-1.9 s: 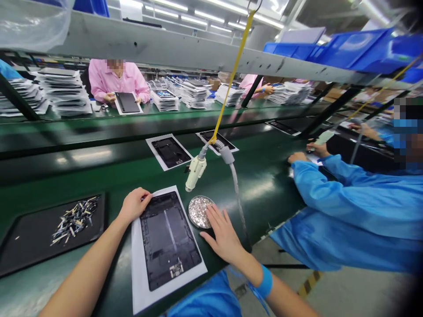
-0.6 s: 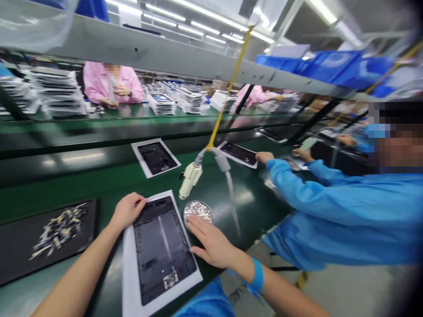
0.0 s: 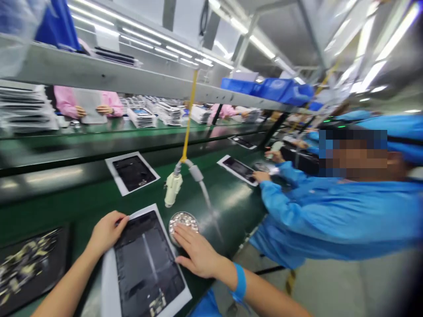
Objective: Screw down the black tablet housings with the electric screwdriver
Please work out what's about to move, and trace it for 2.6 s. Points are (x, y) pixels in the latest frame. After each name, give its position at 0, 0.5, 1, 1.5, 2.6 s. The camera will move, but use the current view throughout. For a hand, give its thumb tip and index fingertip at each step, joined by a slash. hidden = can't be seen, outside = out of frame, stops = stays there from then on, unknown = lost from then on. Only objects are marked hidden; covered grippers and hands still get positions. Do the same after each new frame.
right hand: (175, 261)/(171, 233) (178, 245)/(174, 225) (183, 246)/(176, 228) (182, 255)/(175, 235) (177, 247)/(174, 226)

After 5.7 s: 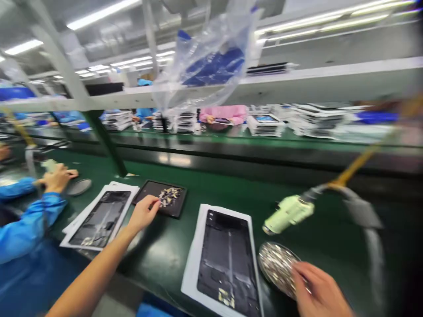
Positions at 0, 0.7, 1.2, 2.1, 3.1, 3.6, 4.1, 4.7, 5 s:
left hand: (159, 203)/(160, 203) (222, 205)/(222, 209) stops
right hand: (292, 272)/(291, 268) (266, 273)/(261, 251) (268, 279)/(262, 255) (276, 286)/(275, 261) (261, 272)/(261, 250) (265, 270)/(266, 249) (275, 273)/(275, 251) (269, 269)/(269, 247) (264, 277)/(264, 251)

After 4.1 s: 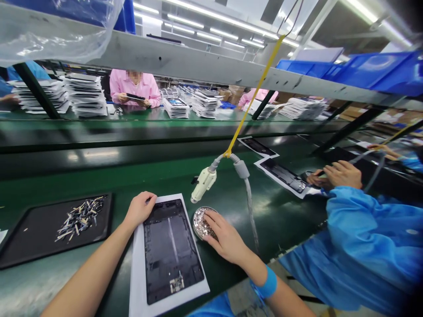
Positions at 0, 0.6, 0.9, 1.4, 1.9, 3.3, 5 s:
left hand: (155, 197)/(156, 201) (155, 197)/(156, 201) (155, 197)/(156, 201) (155, 197)/(156, 201) (155, 197)/(155, 200) (154, 196)/(154, 201) (151, 196)/(148, 197)
right hand: (203, 233)/(200, 216) (200, 233)/(197, 216) (198, 242)/(194, 221) (204, 234)/(200, 216) (198, 233)/(198, 214) (199, 245)/(194, 225) (194, 253)/(194, 228)

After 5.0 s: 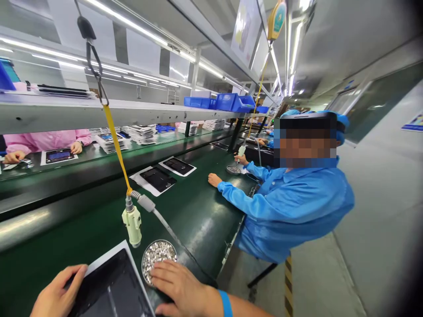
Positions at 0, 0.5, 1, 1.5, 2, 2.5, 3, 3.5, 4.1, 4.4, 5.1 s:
round metal screw dish: (159, 262) (159, 262) (159, 262) (159, 262) (159, 262) (159, 262) (159, 262) (159, 262) (159, 262) (164, 266) (162, 276)
left hand: (85, 269)/(83, 272) (88, 268)/(90, 271) (87, 268)/(90, 271) outside/(2, 266) (75, 268)/(78, 264) (77, 267)/(82, 267) stops
right hand: outside/(149, 281) (151, 309)/(147, 277) (156, 303)/(147, 277) (156, 297)/(149, 277) (156, 305)/(146, 281) (162, 301)/(152, 275) (164, 290)/(157, 269) (164, 278)/(158, 268) (172, 266)/(170, 258) (164, 288)/(167, 246) (164, 295)/(162, 256)

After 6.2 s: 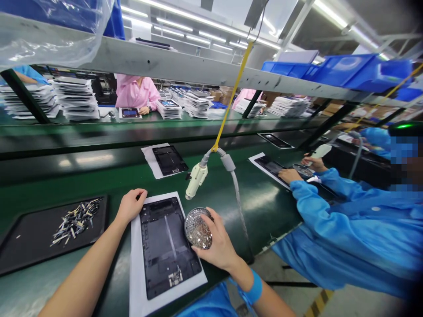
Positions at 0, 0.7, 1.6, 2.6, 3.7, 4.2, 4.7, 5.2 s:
round metal screw dish: (200, 229) (202, 214) (199, 210) stops
pale green electric screwdriver: (196, 180) (196, 180) (196, 180) (196, 180) (201, 176) (207, 181) (213, 183) (212, 181)
left hand: (145, 193)/(147, 196) (145, 193)/(147, 195) (145, 193)/(147, 196) (146, 193)/(147, 196) (147, 195)/(149, 198) (181, 250)/(176, 245) (190, 295)/(186, 294) (68, 239)/(68, 245)
right hand: (198, 243)/(201, 216) (206, 233)/(199, 200) (204, 226)/(195, 194) (191, 215)/(191, 198) (195, 185)/(193, 168) (194, 182)/(194, 177) stops

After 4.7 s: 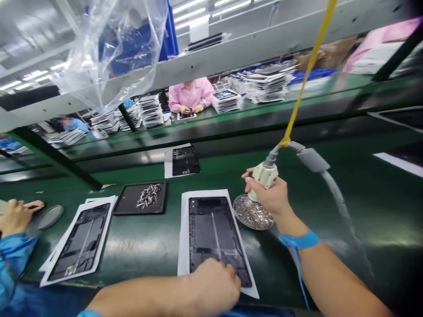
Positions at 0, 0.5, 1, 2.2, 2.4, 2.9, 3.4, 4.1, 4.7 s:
left hand: (233, 290)/(229, 287) (145, 204)/(145, 208) (137, 206)/(140, 204) (189, 201)/(190, 201) (191, 202)/(191, 202) (191, 206)/(190, 205) (192, 206)/(193, 208) (189, 206)/(190, 208) (189, 198)/(190, 201)

